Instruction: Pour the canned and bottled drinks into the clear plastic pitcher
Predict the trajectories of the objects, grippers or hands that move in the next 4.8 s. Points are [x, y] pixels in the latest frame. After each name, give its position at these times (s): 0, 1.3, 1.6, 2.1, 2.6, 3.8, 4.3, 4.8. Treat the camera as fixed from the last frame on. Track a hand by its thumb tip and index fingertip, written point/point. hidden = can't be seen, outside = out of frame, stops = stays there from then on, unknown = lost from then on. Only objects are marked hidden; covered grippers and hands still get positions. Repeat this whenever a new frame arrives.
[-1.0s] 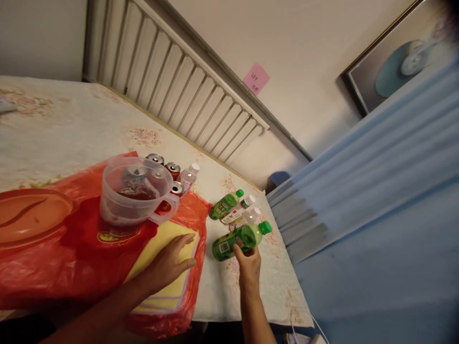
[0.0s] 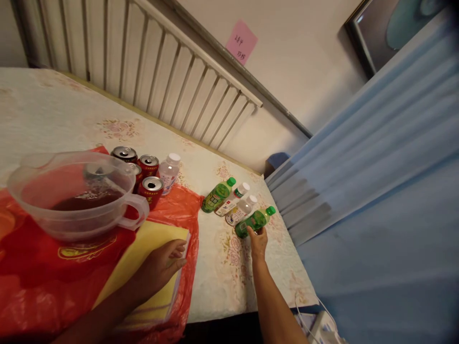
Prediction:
green plastic bottle with green cap: [254, 223] hidden [255, 217] [254, 219] [243, 230] stops
clear bottle with pink fruit label: [168, 174] [168, 174] [168, 174] [168, 174] [168, 174] [186, 239] [176, 262] [164, 279]
white bottle cap: [174, 158] [174, 158] [174, 158] [174, 158] [174, 158] [198, 224] [194, 223] hidden
left hand: [184, 257]/[186, 246] [182, 258]/[183, 248] [181, 258]/[183, 249] [182, 258]/[184, 249] [174, 267]/[181, 253] [167, 268]/[162, 228] [154, 300]/[166, 260] [134, 330]/[160, 270]

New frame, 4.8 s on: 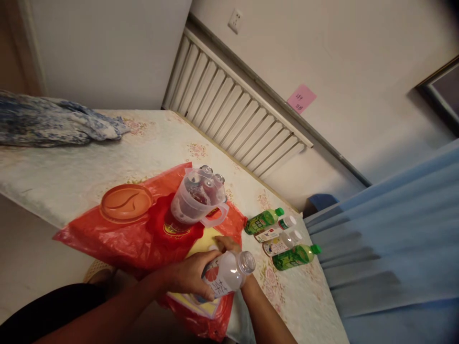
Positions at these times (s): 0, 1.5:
clear bottle with pink fruit label: [225, 272] [217, 230]
clear plastic pitcher: [196, 198] [274, 217]
left hand: [212, 299]/[226, 263] [203, 253]/[215, 225]
right hand: [216, 250]/[216, 241] [318, 211]/[325, 233]

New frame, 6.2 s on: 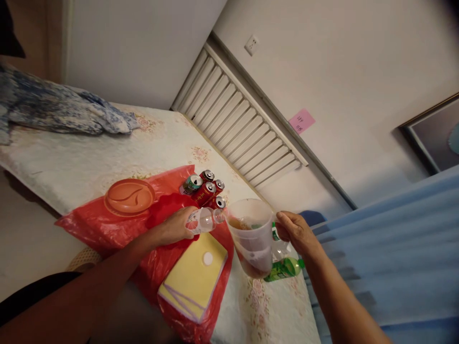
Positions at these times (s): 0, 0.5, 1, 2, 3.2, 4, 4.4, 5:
clear bottle with pink fruit label: [202, 222] [197, 205] [189, 191] [158, 189] [240, 321] [239, 317] [241, 317] [257, 327]
white bottle cap: [207, 258] [207, 258] [207, 258] [207, 258] [299, 330] [293, 330] [278, 310] [271, 303]
clear plastic pitcher: [251, 236] [247, 236] [242, 225] [200, 202] stops
left hand: [197, 234]/[200, 219] [193, 219]/[195, 201] [190, 207]/[185, 190] [171, 203]/[152, 187] outside/[235, 306] outside/[235, 301] outside/[239, 303] outside/[249, 302]
right hand: [277, 212]/[283, 229] [277, 221]/[281, 236] [279, 219]/[280, 234] [222, 231]/[222, 227] [298, 340]/[292, 317] [288, 342]/[285, 319] [279, 336]/[282, 292] outside/[258, 316]

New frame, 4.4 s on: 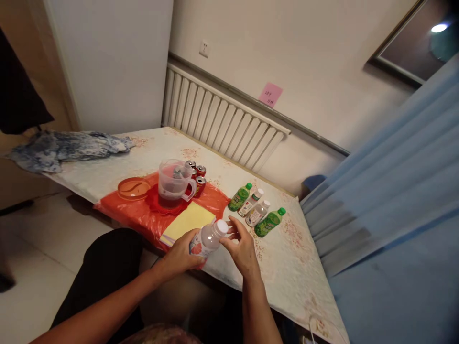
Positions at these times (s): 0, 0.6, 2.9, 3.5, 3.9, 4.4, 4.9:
clear bottle with pink fruit label: [206, 240] [217, 245] hidden [280, 232] stops
white bottle cap: [222, 226] [230, 231] hidden [291, 225] stops
left hand: [201, 258]/[205, 234] [211, 262]/[217, 235] [200, 224]/[200, 216] stops
right hand: [219, 238]/[227, 217] [213, 259]/[217, 238] unknown

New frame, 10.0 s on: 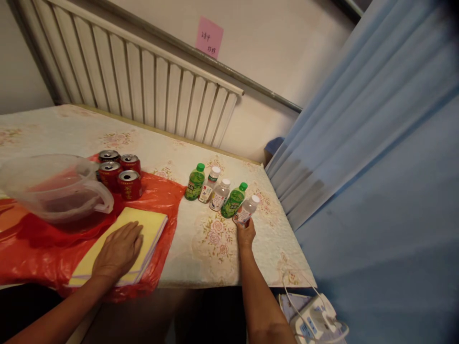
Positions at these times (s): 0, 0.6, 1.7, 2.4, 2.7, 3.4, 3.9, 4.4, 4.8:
red drink can: [129, 184] [129, 184] [129, 184] [129, 184] [134, 184] [145, 189] [153, 216] [148, 226] [147, 228]
left hand: [141, 238]/[143, 227] [141, 237]/[142, 227] [139, 234]/[142, 233] [136, 234]/[146, 232] [134, 233]/[144, 231] [137, 232]/[143, 221] [143, 233]/[138, 211] [140, 238]/[142, 216] [136, 241]/[140, 221]
right hand: [237, 220]/[243, 216] [237, 221]/[243, 217] [206, 244]/[211, 240] [160, 209]/[166, 201] [120, 190]/[131, 176] [129, 194]/[142, 178] [139, 222]/[154, 197] [135, 235]/[148, 207] [136, 238]/[148, 210]

